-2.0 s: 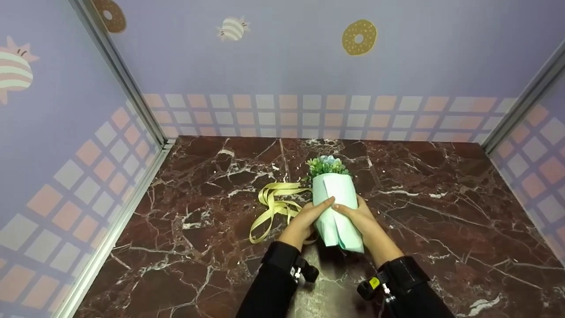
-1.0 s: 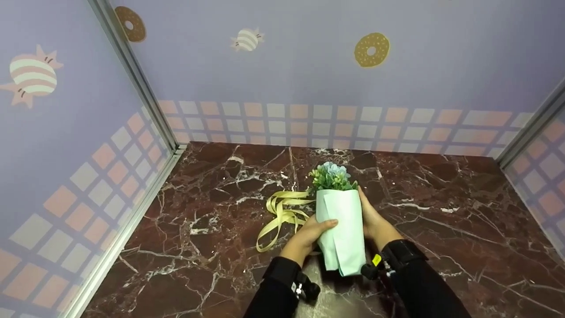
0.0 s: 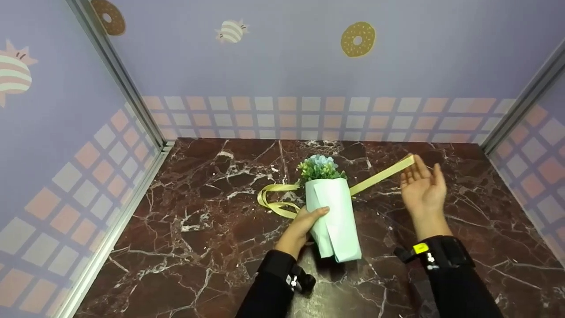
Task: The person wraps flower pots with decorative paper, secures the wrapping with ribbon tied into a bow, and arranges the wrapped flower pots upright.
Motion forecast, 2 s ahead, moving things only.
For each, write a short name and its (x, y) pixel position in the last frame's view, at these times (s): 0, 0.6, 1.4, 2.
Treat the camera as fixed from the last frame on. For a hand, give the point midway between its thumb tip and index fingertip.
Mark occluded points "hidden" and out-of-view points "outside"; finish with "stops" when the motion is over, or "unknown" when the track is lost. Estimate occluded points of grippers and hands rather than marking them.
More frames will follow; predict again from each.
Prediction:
flower pot wrapped in mint paper: (330, 210) (310, 201) (269, 191) (268, 190)
yellow satin ribbon: (293, 198) (346, 183) (386, 185) hidden
left hand: (324, 203) (303, 193) (263, 188) (259, 186)
right hand: (420, 156) (455, 144) (493, 134) unknown

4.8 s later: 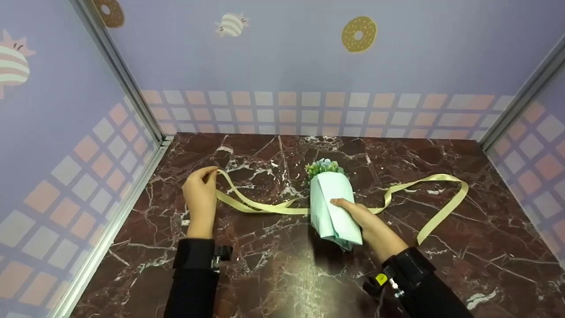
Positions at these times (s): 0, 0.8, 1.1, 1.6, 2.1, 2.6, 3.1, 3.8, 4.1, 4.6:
yellow satin ribbon: (306, 211) (376, 212) (378, 211) (377, 211) (336, 185) (346, 181) (352, 182) (382, 195) (382, 193) (364, 193)
left hand: (215, 167) (285, 160) (324, 176) (341, 192) (337, 188) (338, 191) (337, 194) stops
right hand: (330, 203) (329, 200) (339, 193) (338, 191) (336, 180) (354, 163) (376, 147) (451, 118) (464, 110) (393, 151)

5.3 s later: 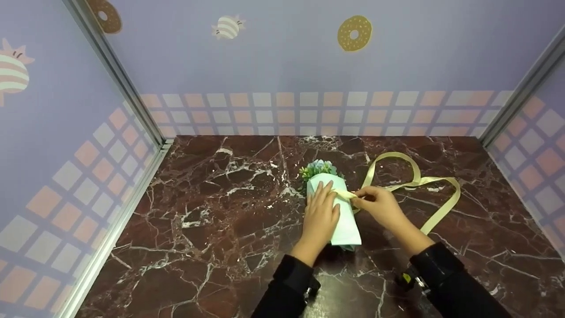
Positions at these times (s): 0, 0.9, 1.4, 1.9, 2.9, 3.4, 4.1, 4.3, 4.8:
yellow satin ribbon: (364, 187) (368, 192) (363, 197) (359, 195) (343, 197) (343, 198) (343, 196) (344, 197) (334, 191)
left hand: (335, 196) (335, 193) (336, 194) (334, 193) (316, 192) (318, 193) (321, 196) (324, 197) (330, 198)
right hand: (350, 195) (384, 185) (362, 204) (350, 211) (352, 190) (324, 191) (323, 182) stops

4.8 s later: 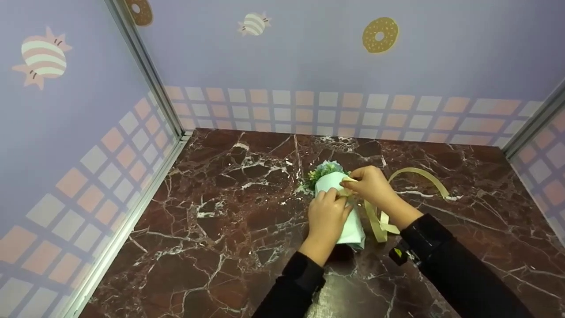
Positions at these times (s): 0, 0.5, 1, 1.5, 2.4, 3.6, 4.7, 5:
flower pot wrapped in mint paper: (337, 204) (340, 204) (343, 206) (345, 207) (350, 208) (346, 206) (338, 204) (338, 204)
yellow satin ribbon: (350, 192) (350, 192) (353, 193) (357, 194) (366, 196) (357, 197) (343, 191) (344, 191)
left hand: (345, 199) (346, 197) (350, 199) (352, 202) (356, 203) (334, 194) (317, 180) (306, 174)
right hand: (342, 184) (346, 180) (346, 180) (342, 185) (346, 189) (363, 190) (367, 180) (370, 180)

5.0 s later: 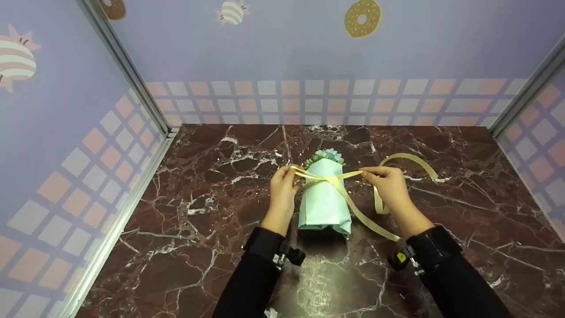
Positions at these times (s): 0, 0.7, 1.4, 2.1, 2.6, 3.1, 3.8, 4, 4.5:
left hand: (294, 165) (269, 164) (248, 160) (256, 175) (313, 178) (313, 178) (300, 182) (299, 184) (300, 188)
right hand: (358, 167) (368, 165) (365, 174) (361, 180) (347, 182) (350, 175) (347, 183) stops

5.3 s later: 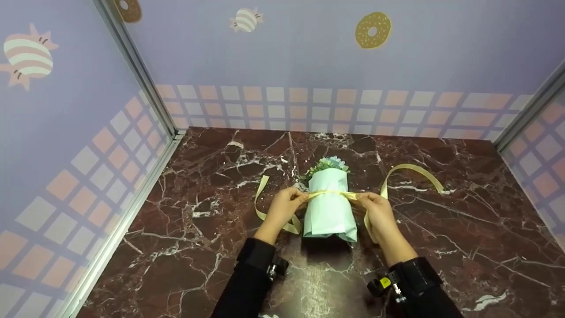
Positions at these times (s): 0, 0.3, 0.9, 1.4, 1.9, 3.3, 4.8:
left hand: (304, 194) (305, 198) (295, 201) (304, 183) (316, 169) (328, 164) (331, 167)
right hand: (352, 193) (350, 192) (350, 192) (350, 193) (350, 193) (353, 197) (334, 159)

